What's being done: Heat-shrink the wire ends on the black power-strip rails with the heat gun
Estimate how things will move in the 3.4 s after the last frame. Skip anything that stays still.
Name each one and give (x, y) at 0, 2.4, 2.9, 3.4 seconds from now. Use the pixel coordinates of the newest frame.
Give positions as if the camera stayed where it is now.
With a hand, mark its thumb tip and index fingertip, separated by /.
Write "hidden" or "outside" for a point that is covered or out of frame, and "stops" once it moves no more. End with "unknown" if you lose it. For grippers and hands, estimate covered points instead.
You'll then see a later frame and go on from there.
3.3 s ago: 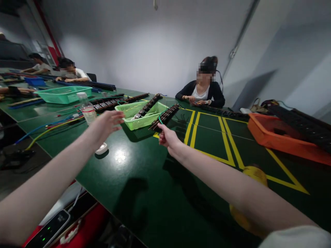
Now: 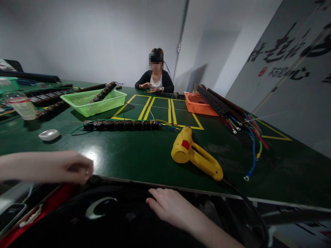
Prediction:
black cushion with cartoon eyes: (116, 217) (143, 219) (148, 216) (146, 202)
left hand: (106, 169)/(104, 173) (121, 229)/(149, 208) (125, 227)/(146, 226) (153, 128)/(158, 124)

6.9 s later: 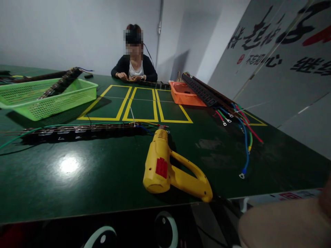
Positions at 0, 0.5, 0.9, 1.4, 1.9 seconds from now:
black power-strip rail with wires: (85, 132) (85, 132) (85, 132) (95, 131) (92, 132)
yellow heat gun: (165, 167) (165, 167) (164, 160) (161, 163) (149, 165)

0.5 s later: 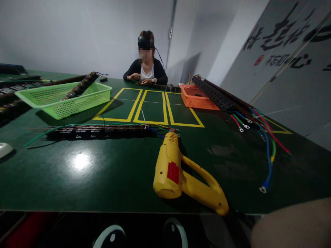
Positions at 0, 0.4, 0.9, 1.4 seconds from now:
yellow heat gun: (176, 171) (172, 164) (168, 167) (156, 168)

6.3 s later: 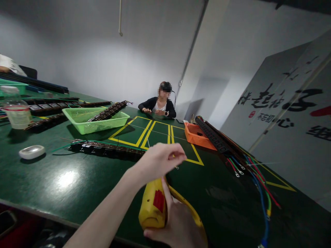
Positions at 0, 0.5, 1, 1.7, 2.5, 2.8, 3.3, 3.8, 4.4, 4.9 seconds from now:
yellow heat gun: (158, 201) (158, 199) (155, 199) (152, 193) (158, 198) (150, 196) (161, 202) (160, 201) (148, 199) (164, 208)
left hand: (173, 177)/(173, 175) (153, 157)/(157, 156) (156, 154)/(154, 154) (151, 154)/(151, 153) (151, 156)/(152, 155) (151, 158)/(152, 155) (151, 155)/(152, 155) stops
right hand: (149, 233)/(162, 186) (149, 238)/(164, 179) (145, 244)/(161, 176) (139, 233)/(158, 174) (147, 236)/(165, 181) (136, 236)/(157, 177) (149, 247)/(166, 185) (146, 241)/(165, 184) (134, 245)/(155, 180) (159, 238)/(169, 191)

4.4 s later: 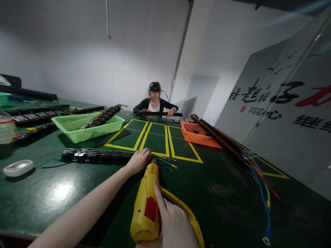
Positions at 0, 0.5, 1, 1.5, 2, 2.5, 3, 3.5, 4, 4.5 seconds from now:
yellow heat gun: (151, 205) (168, 212) (152, 205) (155, 206) (170, 209) (150, 204) (164, 209) (164, 209) (148, 202) (167, 208)
right hand: outside/(156, 184) (165, 244)/(172, 193) outside/(157, 184) outside/(161, 183) outside/(176, 190) outside/(157, 184) (162, 244)/(169, 189) outside/(170, 188) outside/(154, 183) outside/(171, 185)

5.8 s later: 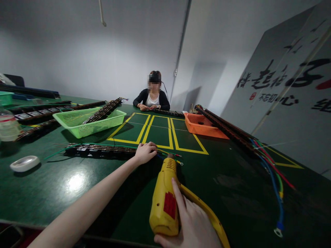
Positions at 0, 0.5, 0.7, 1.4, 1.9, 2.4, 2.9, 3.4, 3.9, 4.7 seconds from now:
yellow heat gun: (169, 200) (158, 198) (161, 198) (179, 203) (160, 198) (179, 201) (173, 199) (161, 196) (182, 204) (161, 197)
right hand: (161, 240)/(175, 179) (147, 245)/(163, 176) (154, 247)/(167, 177) (169, 239)/(185, 183) (155, 245)/(167, 177) (172, 241)/(183, 181) (166, 235)/(180, 179) (151, 243)/(167, 177) (177, 243)/(187, 181) (150, 241)/(167, 176)

